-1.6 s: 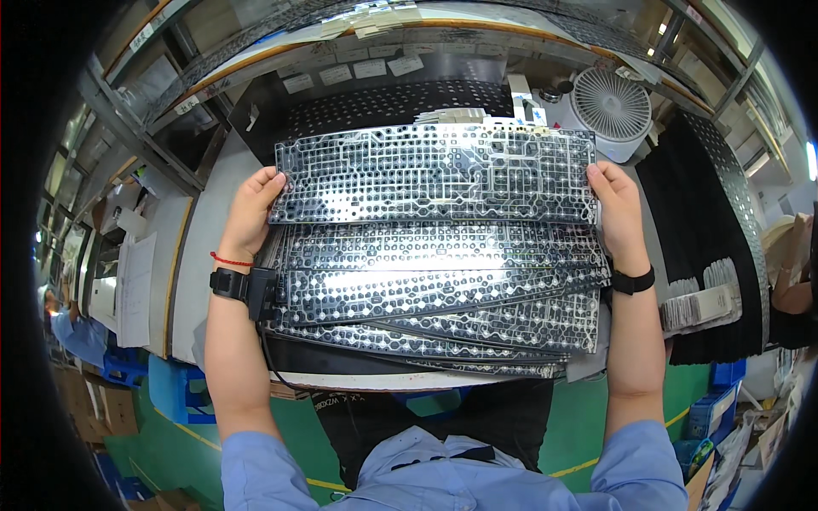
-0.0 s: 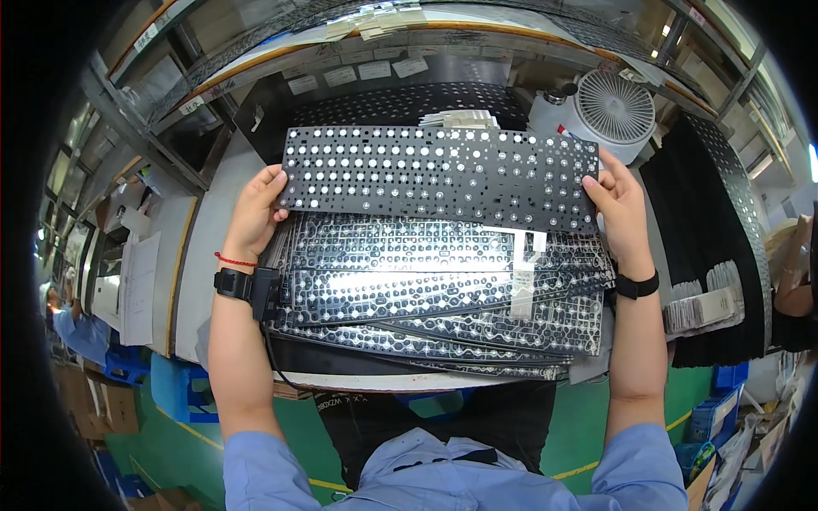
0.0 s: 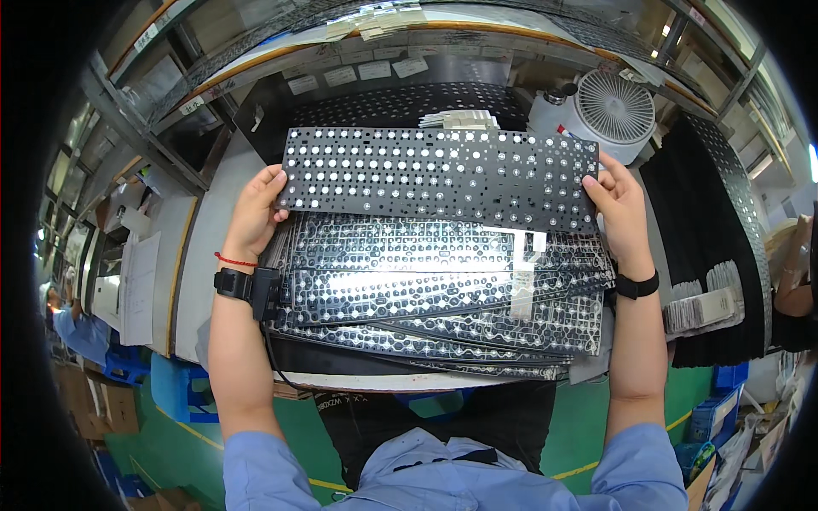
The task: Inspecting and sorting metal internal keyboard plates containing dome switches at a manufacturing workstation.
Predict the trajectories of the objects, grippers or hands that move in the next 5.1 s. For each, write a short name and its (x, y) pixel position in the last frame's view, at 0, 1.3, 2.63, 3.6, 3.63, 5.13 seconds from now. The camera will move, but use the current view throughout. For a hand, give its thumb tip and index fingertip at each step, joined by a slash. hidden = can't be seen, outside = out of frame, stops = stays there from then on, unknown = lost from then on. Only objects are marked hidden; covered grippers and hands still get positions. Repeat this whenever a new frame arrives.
keyboard plate with black backing: (438, 174) (443, 178) (468, 187) (467, 236) (465, 246) (562, 111)
left hand: (283, 173)/(293, 171) (280, 179)/(287, 161) (454, 173)/(452, 113) (454, 188)/(451, 183) (450, 195)/(448, 190) (643, 319)/(643, 269)
right hand: (588, 179)/(590, 153) (607, 190)/(602, 191) (571, 185)/(562, 159) (572, 177)/(568, 156) (571, 176)/(567, 156) (666, 156)/(671, 130)

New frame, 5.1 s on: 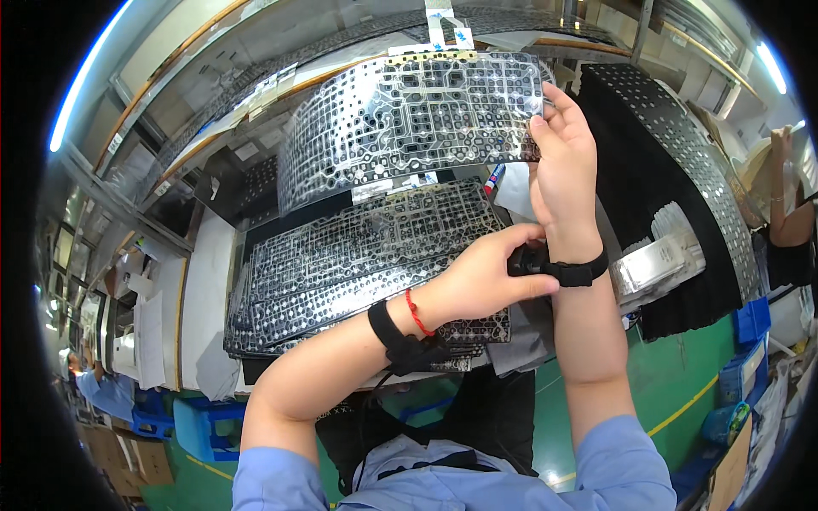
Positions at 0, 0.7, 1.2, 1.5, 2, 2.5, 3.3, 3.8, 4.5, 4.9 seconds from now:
keyboard plate with black backing: (409, 118) (384, 134) (362, 215) (359, 219) (357, 212) (323, 217) (319, 217) (280, 169) (264, 169) (264, 169)
keyboard plate with black backing: (368, 245) (368, 245) (368, 245) (368, 245) (368, 245) (368, 245) (368, 245) (368, 245) (339, 270) (354, 260)
left hand: (553, 293)/(552, 241) (419, 297)/(416, 206) (371, 305)/(377, 245) (362, 313)/(369, 251) (210, 221)/(237, 202) (234, 235)/(243, 238) (237, 236)/(242, 235) (219, 231)/(225, 220) (233, 245)/(244, 225) (246, 251)/(253, 240)
right hand: (536, 115)/(539, 86) (507, 139)/(507, 112) (474, 185)/(466, 182) (469, 195)/(470, 196) (476, 175)/(477, 178) (481, 170)/(476, 174) (473, 176)/(471, 159) (468, 169)/(466, 152) (455, 260)/(440, 200) (462, 209)/(457, 200)

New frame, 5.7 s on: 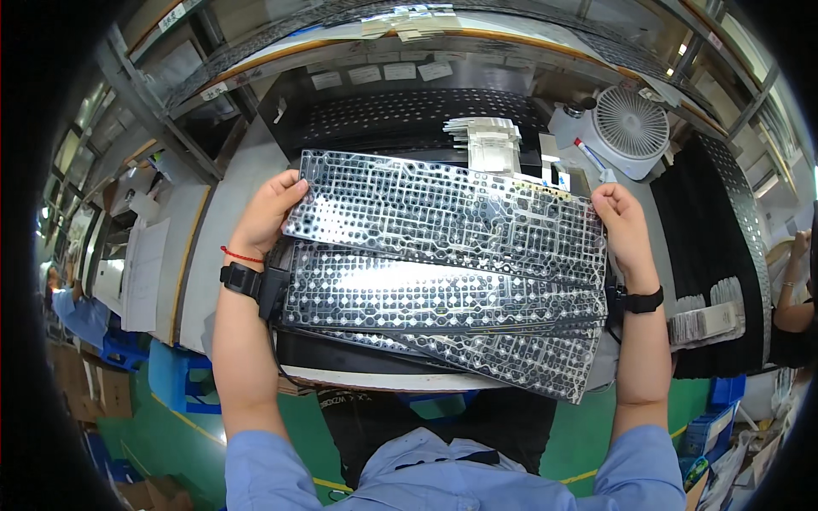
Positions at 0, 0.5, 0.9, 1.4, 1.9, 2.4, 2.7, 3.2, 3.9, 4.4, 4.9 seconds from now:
keyboard plate with black backing: (447, 210) (450, 187) (452, 185) (454, 190) (440, 152) (423, 110) stops
keyboard plate with black backing: (441, 294) (441, 294) (441, 294) (441, 294) (441, 294) (441, 294) (451, 274) (457, 268) (456, 218) (449, 195) (452, 173)
left hand: (306, 182)/(314, 187) (296, 169)/(306, 179) (292, 168)/(301, 179) (294, 168)/(307, 166) (288, 168)/(299, 165) (280, 163)/(296, 156) (286, 166)/(303, 161) (292, 168)/(310, 165) (311, 187)/(318, 190) (298, 171)/(305, 176) (284, 168)/(293, 173)
right hand: (595, 195)/(590, 198) (601, 189)/(594, 196) (606, 187)/(598, 196) (606, 192)/(603, 186) (605, 192)/(602, 179) (563, 262)/(569, 232) (570, 246)/(576, 228) (584, 217)/(586, 215) (601, 192)/(600, 189) (604, 189)/(597, 181) (611, 190)/(601, 190)

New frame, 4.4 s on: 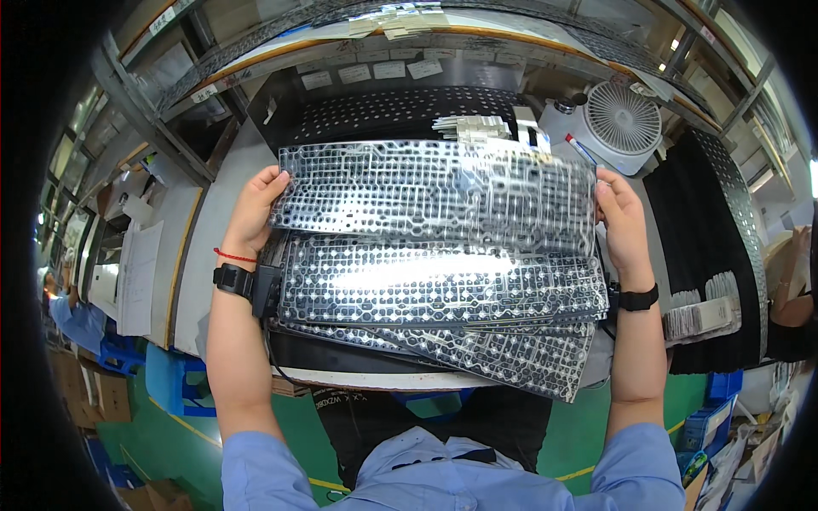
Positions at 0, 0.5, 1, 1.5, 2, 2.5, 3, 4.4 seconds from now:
keyboard plate with black backing: (437, 193) (440, 171) (442, 188) (410, 113) stops
keyboard plate with black backing: (440, 282) (440, 282) (440, 282) (440, 282) (439, 276) (435, 282) (435, 285) (445, 206)
left hand: (288, 172)/(295, 176) (274, 169)/(283, 174) (291, 172)/(299, 169) (266, 166)/(278, 160) (273, 164)/(288, 161) (280, 168)/(296, 165) (293, 176)/(307, 174) (298, 183)/(307, 186)
right hand: (595, 184)/(588, 177) (602, 185)/(592, 186) (596, 190)/(598, 164) (591, 192)/(590, 171) (556, 259)/(562, 229) (555, 273)/(575, 239) (557, 276)/(581, 258) (582, 201)/(580, 201)

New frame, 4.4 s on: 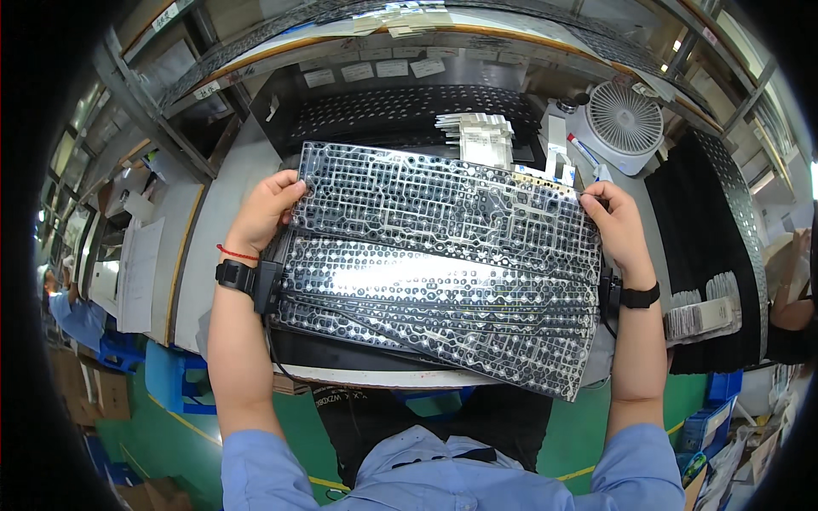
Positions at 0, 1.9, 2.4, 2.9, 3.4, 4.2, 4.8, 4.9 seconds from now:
keyboard plate with black backing: (447, 204) (414, 106) (414, 106) (414, 106) (414, 106) (414, 106) (414, 106) hidden
keyboard plate with black backing: (435, 273) (435, 273) (442, 251) (450, 207) (445, 186) (440, 198) (438, 185) (421, 128)
left hand: (300, 180)/(309, 184) (267, 158)/(278, 149) (280, 165)/(295, 158) (299, 181)/(314, 180) (290, 172)/(299, 173) (283, 172)/(296, 165) (283, 168)/(297, 164) (270, 162)/(285, 156)
right hand: (583, 201)/(581, 200) (567, 233)/(572, 192) (574, 210)/(574, 210) (594, 189)/(590, 194) (598, 184)/(589, 181) (591, 195)/(593, 173) (600, 191)/(599, 167) (604, 185)/(602, 165)

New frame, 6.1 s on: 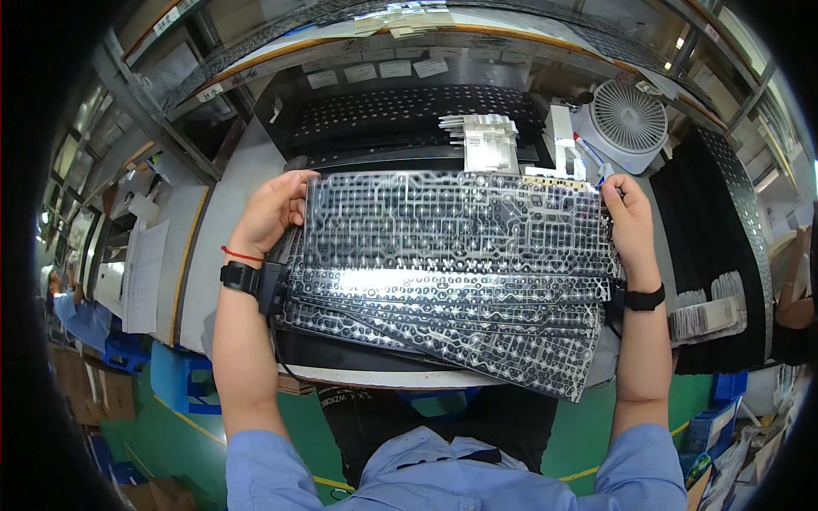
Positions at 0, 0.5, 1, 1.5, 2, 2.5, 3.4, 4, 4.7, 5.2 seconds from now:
keyboard plate with black backing: (455, 221) (448, 173) (454, 153) (451, 198) (443, 168) (413, 107) (418, 104) stops
keyboard plate with black backing: (447, 284) (447, 284) (447, 284) (447, 284) (447, 284) (447, 284) (449, 212) (442, 173) (448, 187) (439, 164)
left hand: (298, 176)/(317, 177) (294, 173)/(303, 173) (287, 172)/(293, 166) (294, 170)/(311, 161) (287, 167)/(300, 164) (270, 163)/(280, 153) (301, 179)/(313, 183) (287, 166)/(297, 169) (291, 168)/(302, 155) (282, 166)/(291, 162)
right hand: (604, 184)/(600, 190) (607, 180)/(596, 179) (620, 179)/(610, 183) (600, 194)/(597, 172) (602, 191)/(603, 159) (603, 188)/(602, 162) (588, 199)/(587, 203) (599, 187)/(591, 187) (607, 186)/(607, 174) (608, 187)/(602, 168)

